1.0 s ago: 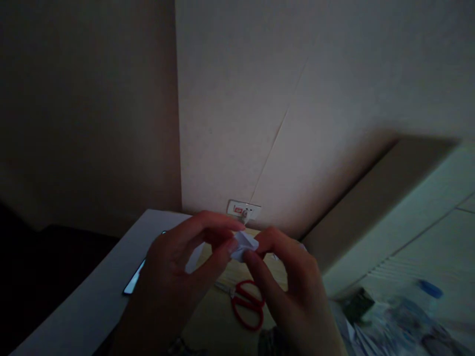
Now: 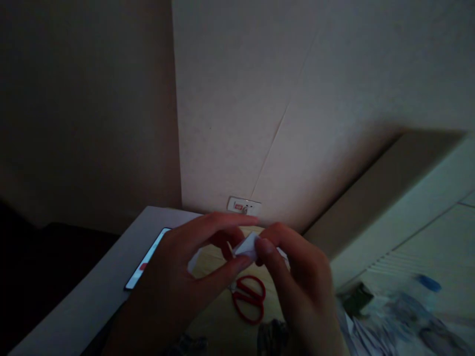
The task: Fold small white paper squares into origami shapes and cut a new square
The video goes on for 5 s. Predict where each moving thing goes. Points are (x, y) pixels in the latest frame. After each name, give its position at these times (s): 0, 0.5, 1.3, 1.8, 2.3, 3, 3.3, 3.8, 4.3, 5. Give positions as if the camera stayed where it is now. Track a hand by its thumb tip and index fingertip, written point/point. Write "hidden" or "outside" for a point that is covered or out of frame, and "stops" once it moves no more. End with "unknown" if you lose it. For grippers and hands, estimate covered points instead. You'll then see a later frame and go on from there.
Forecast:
small white folded origami paper: (246, 247) (248, 247) (247, 255) (245, 254) (243, 260) (240, 238) (240, 241) (241, 238) (237, 241) (242, 236)
left hand: (250, 253)/(262, 223) (238, 244)/(247, 244) (237, 243)/(243, 250) (242, 240)/(253, 238) (233, 251)/(261, 246) (236, 236)/(241, 245) (234, 234)/(241, 252) (237, 235)/(243, 245) (235, 238)/(243, 242) (233, 238)/(251, 226)
right hand: (257, 238)/(253, 270) (253, 243)/(250, 253) (246, 251)/(254, 284) (252, 246)/(249, 287) (260, 241)/(252, 288) (254, 246)/(257, 250) (255, 247)/(258, 257) (253, 243)/(256, 245) (248, 242)/(248, 247) (249, 244)/(251, 243)

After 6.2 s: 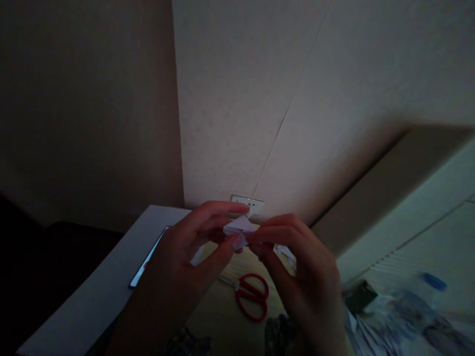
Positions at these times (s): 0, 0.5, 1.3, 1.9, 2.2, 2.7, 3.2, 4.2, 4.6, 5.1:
small white folded origami paper: (240, 229) (244, 250) (256, 238) (253, 245) (253, 247) (253, 243) (252, 241) (250, 240) (249, 244) (253, 242)
left hand: (242, 233)/(246, 213) (247, 251)/(252, 219) (245, 232)/(249, 227) (246, 239)/(249, 251) (246, 241)/(250, 255) (246, 238)/(253, 255) (250, 239)/(254, 254) (256, 239)/(255, 254) (248, 239)/(247, 254) (254, 247)/(249, 253)
right hand: (253, 242)/(248, 248) (269, 231)/(251, 232) (261, 239)/(262, 254) (264, 245)/(265, 247) (265, 246)/(264, 254) (263, 241)/(267, 249) (262, 240)/(271, 249) (260, 237)/(265, 248) (256, 238)/(261, 247) (262, 235)/(265, 245)

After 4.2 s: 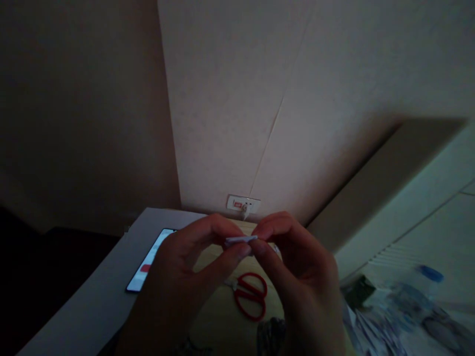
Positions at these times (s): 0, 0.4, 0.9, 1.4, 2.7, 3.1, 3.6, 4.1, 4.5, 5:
small white folded origami paper: (242, 240) (241, 244) (245, 242) (239, 234) (243, 238) (242, 245) (247, 247) (247, 258) (239, 244) (244, 251)
left hand: (248, 239)/(247, 254) (240, 239)/(239, 254) (246, 247)/(241, 253) (236, 240)/(242, 246) (246, 244)/(251, 250) (250, 248)/(253, 256) (253, 244)/(251, 262) (258, 253)/(250, 270) (246, 241)/(244, 251) (251, 249)/(246, 256)
right hand: (252, 236)/(257, 248) (247, 238)/(252, 247) (253, 235)/(257, 245) (251, 247)/(252, 240) (251, 244)/(257, 252) (257, 245)/(252, 256) (261, 248)/(257, 259) (262, 255)/(254, 272) (251, 256)/(261, 248) (253, 251)/(254, 259)

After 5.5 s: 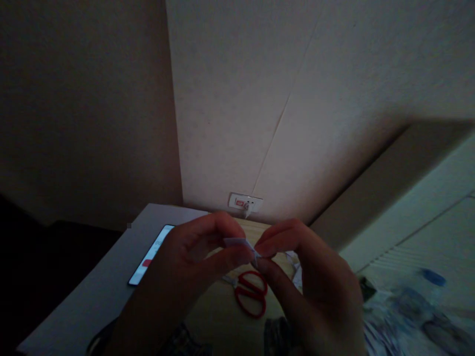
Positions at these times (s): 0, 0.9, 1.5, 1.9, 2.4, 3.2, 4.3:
small white folded origami paper: (243, 246) (237, 239) (232, 233) (236, 230) (238, 233) (244, 237) (247, 245)
left hand: (262, 253)/(244, 262) (247, 233)/(241, 248) (240, 232)/(236, 238) (243, 238)/(240, 213) (237, 232)/(243, 223) (242, 234)/(249, 224) (252, 244)/(250, 243)
right hand: (254, 251)/(260, 269) (250, 246)/(251, 254) (246, 240)/(248, 262) (255, 242)/(252, 234) (251, 247)/(246, 241) (255, 252)/(255, 245) (259, 242)/(264, 253)

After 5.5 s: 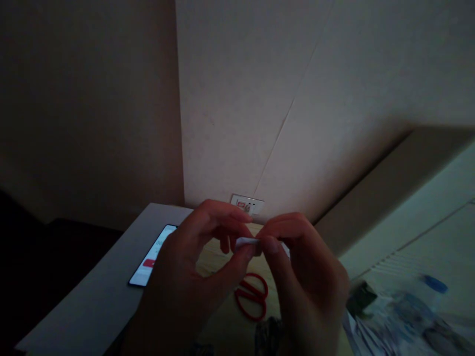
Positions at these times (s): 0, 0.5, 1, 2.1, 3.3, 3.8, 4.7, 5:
small white folded origami paper: (248, 242) (249, 246) (243, 244) (239, 233) (234, 227) (252, 238) (241, 236) (245, 239)
left hand: (251, 238)/(246, 229) (251, 237)/(244, 229) (245, 240)/(242, 223) (238, 234)/(241, 222) (235, 227)/(234, 218) (249, 233)/(255, 222) (248, 231)/(243, 222) (248, 235)/(246, 225)
right hand: (263, 235)/(261, 254) (261, 235)/(264, 257) (256, 238)/(257, 253) (254, 244)/(256, 234) (265, 240)/(257, 253) (266, 234)/(260, 249) (257, 237)/(256, 248) (259, 236)/(262, 248)

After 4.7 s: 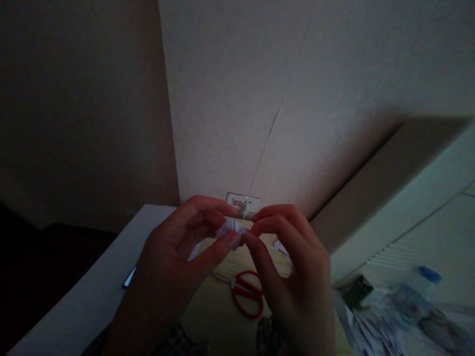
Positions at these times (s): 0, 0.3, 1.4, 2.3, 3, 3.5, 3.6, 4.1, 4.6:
small white folded origami paper: (232, 231) (236, 234) (235, 238) (244, 244) (244, 249) (244, 243) (243, 245) (245, 246) (250, 228)
left hand: (240, 226)/(235, 217) (240, 231)/(236, 220) (239, 234)/(241, 228) (250, 239)/(238, 229) (241, 234)/(239, 225) (241, 229)/(240, 218) (233, 219)/(237, 217) (246, 243)/(242, 232) (247, 244)/(250, 228)
right hand: (250, 232)/(248, 244) (251, 231)/(253, 243) (246, 231)/(244, 255) (249, 239)/(255, 277) (254, 231)/(259, 276) (254, 227)/(259, 268) (254, 229)/(258, 270) (254, 233)/(260, 274) (271, 234)/(265, 224)

